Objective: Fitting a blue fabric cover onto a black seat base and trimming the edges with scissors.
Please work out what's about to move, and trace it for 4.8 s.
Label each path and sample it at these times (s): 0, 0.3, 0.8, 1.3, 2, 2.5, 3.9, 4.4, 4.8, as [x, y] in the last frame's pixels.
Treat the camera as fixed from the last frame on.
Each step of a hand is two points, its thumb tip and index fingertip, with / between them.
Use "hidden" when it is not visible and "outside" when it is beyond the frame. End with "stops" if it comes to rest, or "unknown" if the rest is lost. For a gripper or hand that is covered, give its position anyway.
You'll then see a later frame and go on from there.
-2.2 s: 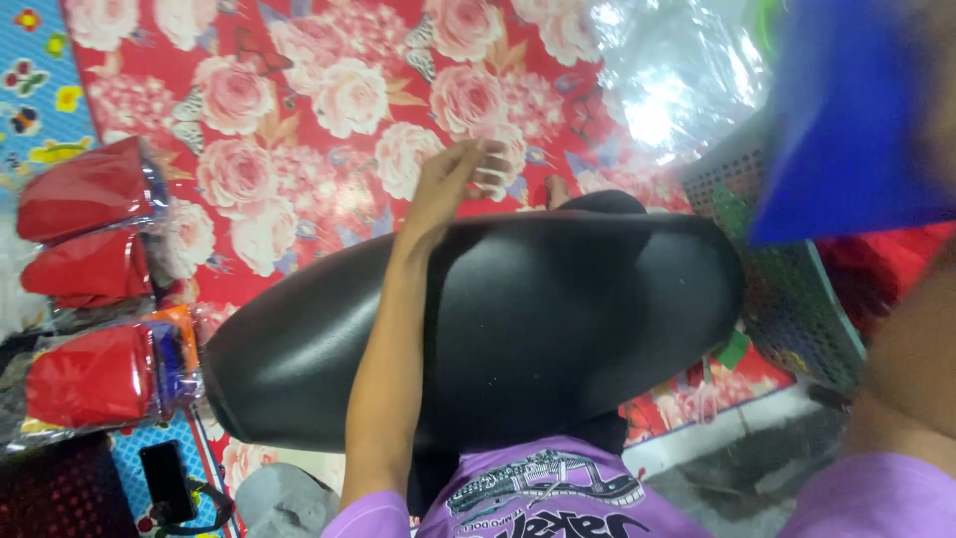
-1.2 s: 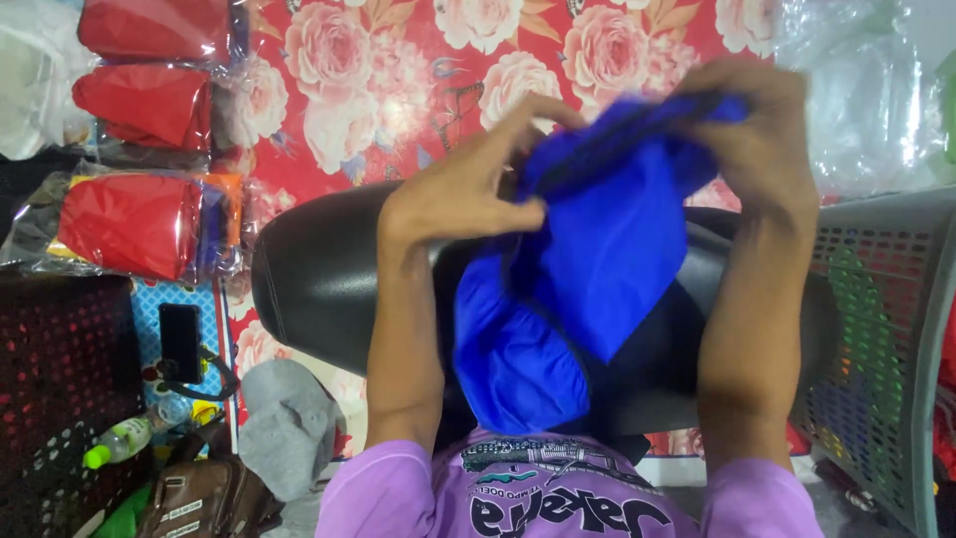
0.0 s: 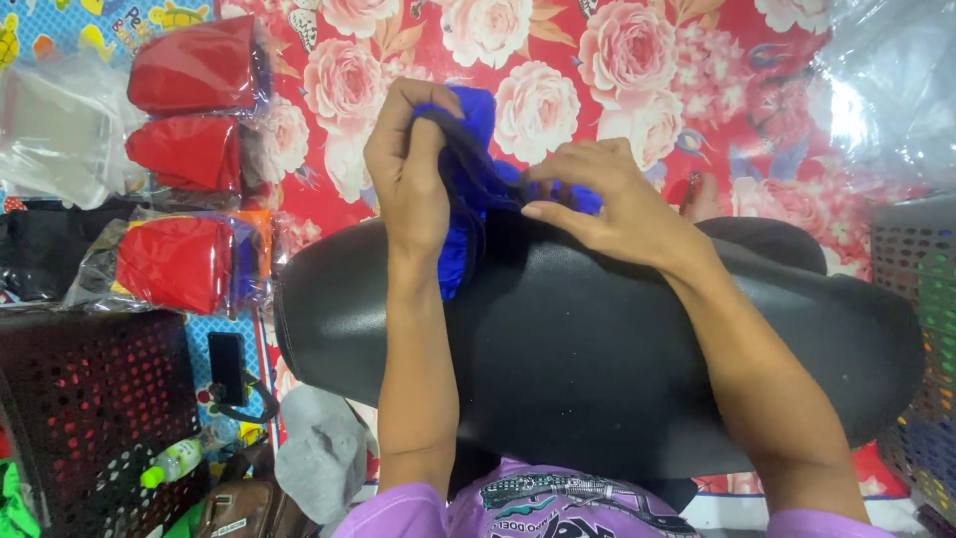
blue fabric seat cover with black trim: [475, 172] [485, 167] [582, 152] [588, 182] [576, 154] [585, 152] [592, 183] [602, 159] [607, 151]
left hand: [432, 118]/[455, 117] [434, 123]/[458, 120] [442, 142]/[465, 113] [558, 147]/[570, 135] [516, 123]/[530, 127] [525, 120]/[532, 117] [593, 161]/[583, 148] [591, 133]/[577, 120] [562, 122]/[545, 121]
right hand: [528, 215]/[524, 191] [537, 195]/[541, 194] [625, 112]/[628, 112] [609, 139]/[615, 141] [625, 121]/[631, 135] [637, 135]/[648, 153] [629, 129]/[642, 122] [651, 100]/[663, 99] outside

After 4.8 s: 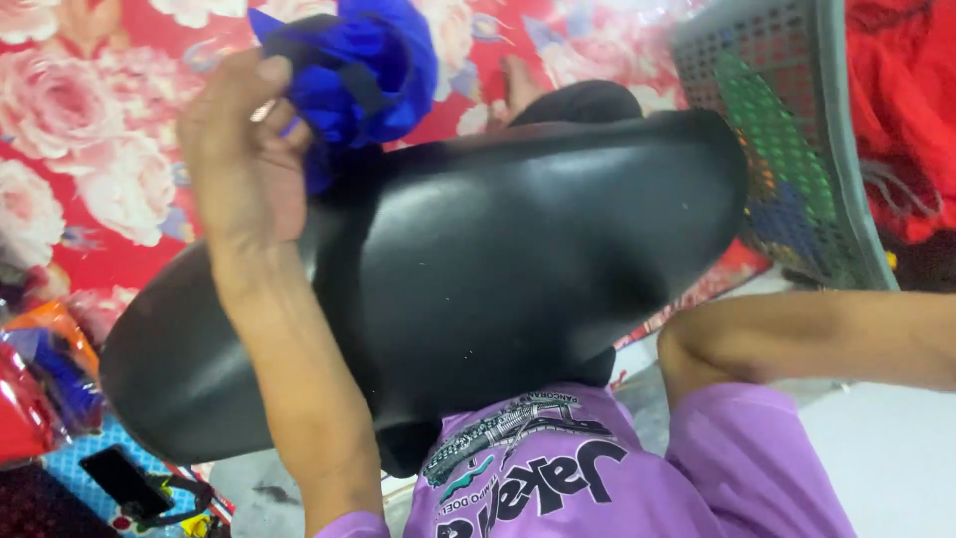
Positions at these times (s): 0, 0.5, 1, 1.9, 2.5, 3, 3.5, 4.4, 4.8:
blue fabric seat cover with black trim: [356, 82] [323, 93] [329, 119] [335, 167] [314, 187] [269, 176] [194, 177] [202, 170] [201, 171]
pink-handled scissors: hidden hidden hidden [692, 324] [796, 319] [496, 75] [389, 77] [406, 87] [404, 87]
left hand: [280, 69]/[261, 75] [213, 81]/[201, 57] [197, 106]/[195, 70] [281, 123]/[262, 91] [256, 125]/[224, 83] [196, 117]/[182, 82] [145, 116]/[124, 87] stops
right hand: [894, 69]/[906, 87] [719, 281]/[726, 263] [665, 290]/[678, 276] [696, 327]/[692, 323] [748, 368]/[744, 339] [506, 149]/[523, 115] [423, 162]/[428, 119] [465, 145]/[439, 111] [465, 144]/[440, 111]

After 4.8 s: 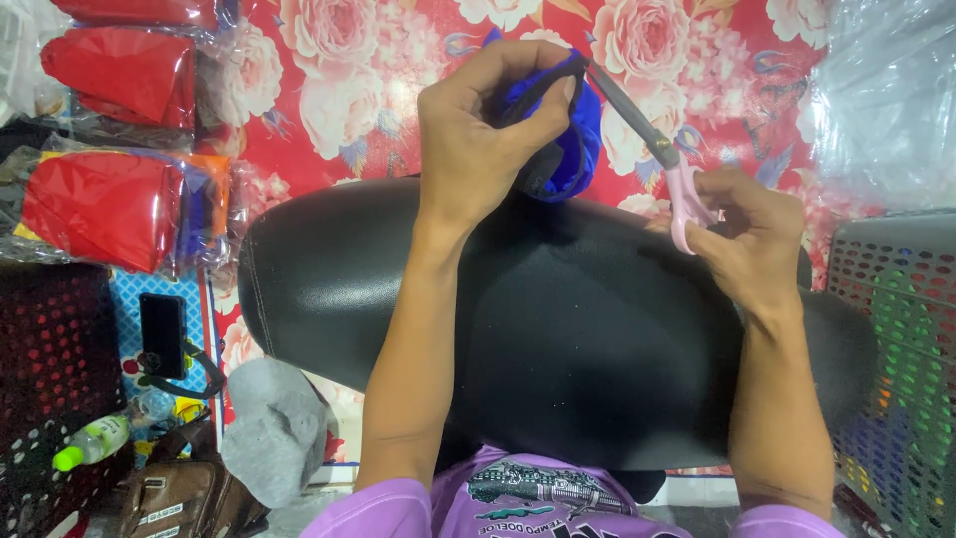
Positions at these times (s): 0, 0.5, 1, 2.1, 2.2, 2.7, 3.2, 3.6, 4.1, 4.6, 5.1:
left hand: [565, 90]/[564, 63] [562, 90]/[559, 62] [548, 100]/[553, 86] [549, 104]/[554, 90] [550, 103]/[555, 86] stops
right hand: [686, 225]/[687, 189] [688, 224]/[686, 190] [668, 229]/[675, 193] [688, 223]/[687, 194] [685, 222]/[688, 194] [683, 219]/[688, 187] [685, 221]/[686, 190] [683, 221]/[685, 187] [688, 222]/[689, 190] [682, 221]/[683, 191] [656, 228]/[670, 200]

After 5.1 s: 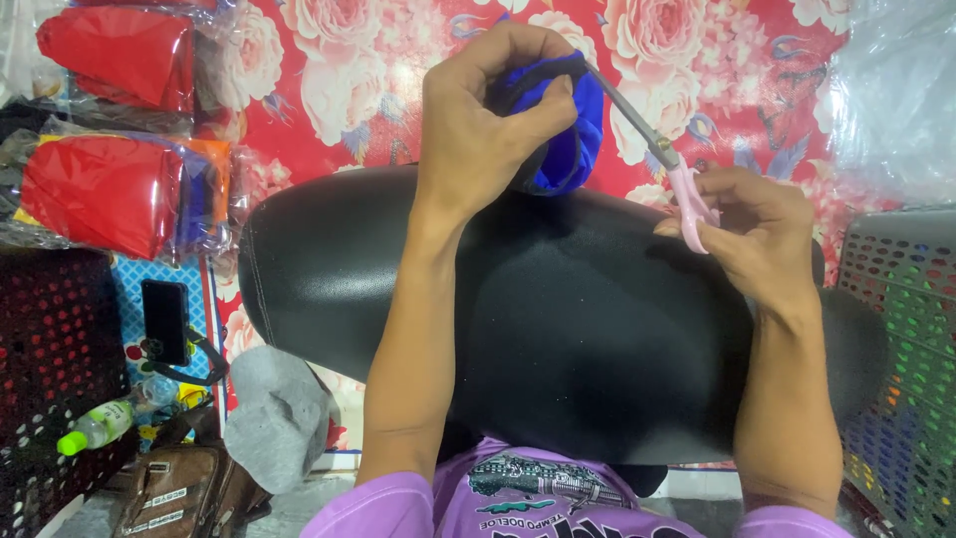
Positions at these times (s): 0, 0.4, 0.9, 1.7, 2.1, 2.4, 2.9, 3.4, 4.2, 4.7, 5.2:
blue fabric seat cover with black trim: [565, 139] [566, 139] [566, 135] [566, 136] [566, 136] [565, 136] [567, 132] [567, 134] [533, 132] stops
pink-handled scissors: [669, 157] [675, 152] [676, 150] [674, 151] [675, 151] [674, 151] [682, 142] [676, 146] [685, 175] [671, 181] [670, 182]
left hand: [565, 89]/[568, 66] [567, 89]/[569, 67] [567, 82]/[570, 59] [567, 80]/[569, 58] [567, 81]/[570, 59] [569, 80]/[569, 56] [567, 76]/[570, 54] [569, 79]/[572, 57] [552, 149]/[554, 138] [547, 155]/[553, 147] [552, 156]/[550, 145]
right hand: [666, 221]/[682, 193] [689, 217]/[696, 184] [685, 213]/[697, 184] [690, 215]/[695, 185] [688, 215]/[695, 184] [690, 216]/[693, 184] [682, 208]/[697, 182] [700, 216]/[700, 182] [698, 232]/[721, 200] [693, 234]/[712, 203] [691, 236]/[708, 203]

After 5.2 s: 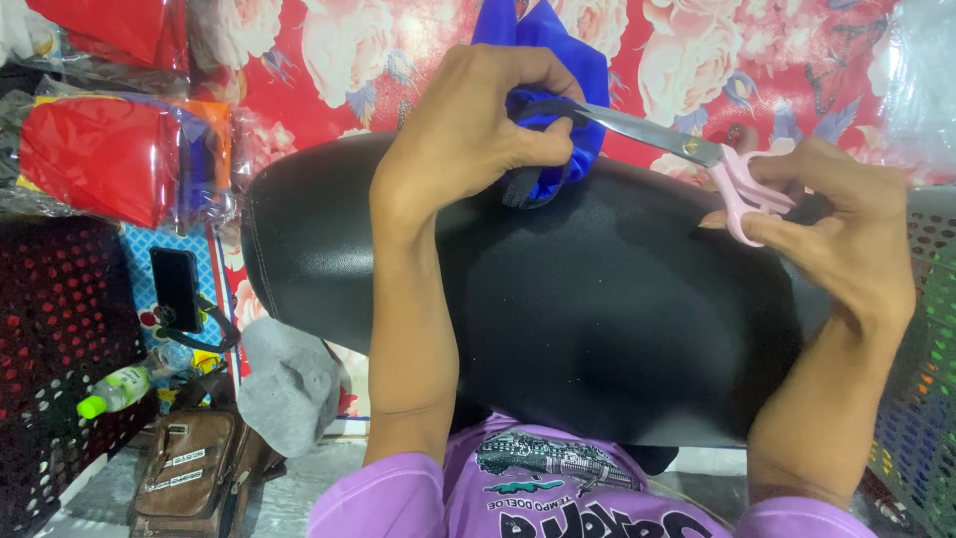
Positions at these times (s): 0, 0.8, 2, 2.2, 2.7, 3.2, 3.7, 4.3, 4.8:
blue fabric seat cover with black trim: [553, 102] [552, 100] [597, 83] [604, 90] [618, 104] [594, 105] [589, 105] [559, 110] [582, 109]
pink-handled scissors: [707, 152] [707, 149] outside outside hidden hidden hidden hidden hidden
left hand: [577, 124]/[575, 111] [576, 130]/[573, 105] [562, 10]/[543, 23] [575, 3]/[578, 5] [603, 18]/[604, 15] [592, 31]/[600, 24] [580, 49]/[606, 20] [580, 29]/[585, 12] [603, 13]/[618, 20]
right hand: [726, 214]/[749, 177] [724, 205]/[748, 174] outside [903, 459]/[910, 483] [715, 430]/[719, 430] [734, 430]/[740, 438] [738, 440]/[738, 439] [947, 403]/[937, 411] [669, 9]/[667, 3]

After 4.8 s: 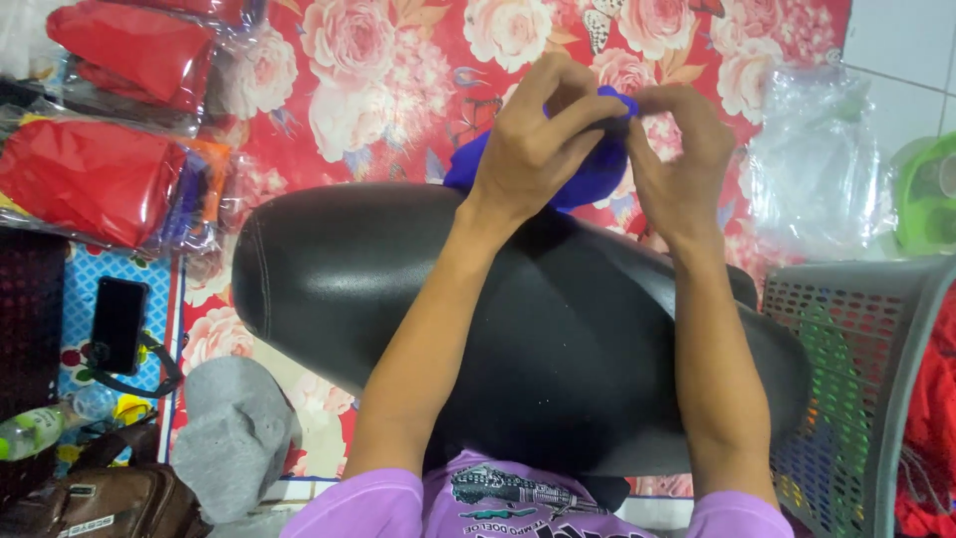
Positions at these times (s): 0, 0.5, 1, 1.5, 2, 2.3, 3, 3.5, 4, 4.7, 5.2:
blue fabric seat cover with black trim: [580, 161] [634, 146] [617, 169] [607, 165] [602, 154] [606, 152] [603, 160] stops
left hand: [601, 101]/[614, 104] [606, 124]/[620, 101] [625, 119]/[643, 107] [596, 75]/[587, 107] [591, 59]/[552, 119] [605, 65]/[585, 133] [602, 91]/[545, 136] [603, 97]/[551, 140] [602, 94]/[558, 142] [596, 103]/[559, 145] [591, 105]/[563, 146]
right hand: [632, 109]/[631, 105] [693, 113]/[696, 115] [656, 128]/[663, 155] [632, 136]/[634, 145] [635, 120]/[654, 156] [636, 119]/[650, 153] [620, 136]/[618, 131] [618, 135]/[618, 134] [623, 136]/[619, 133] [621, 126]/[620, 140] [620, 137]/[615, 135]

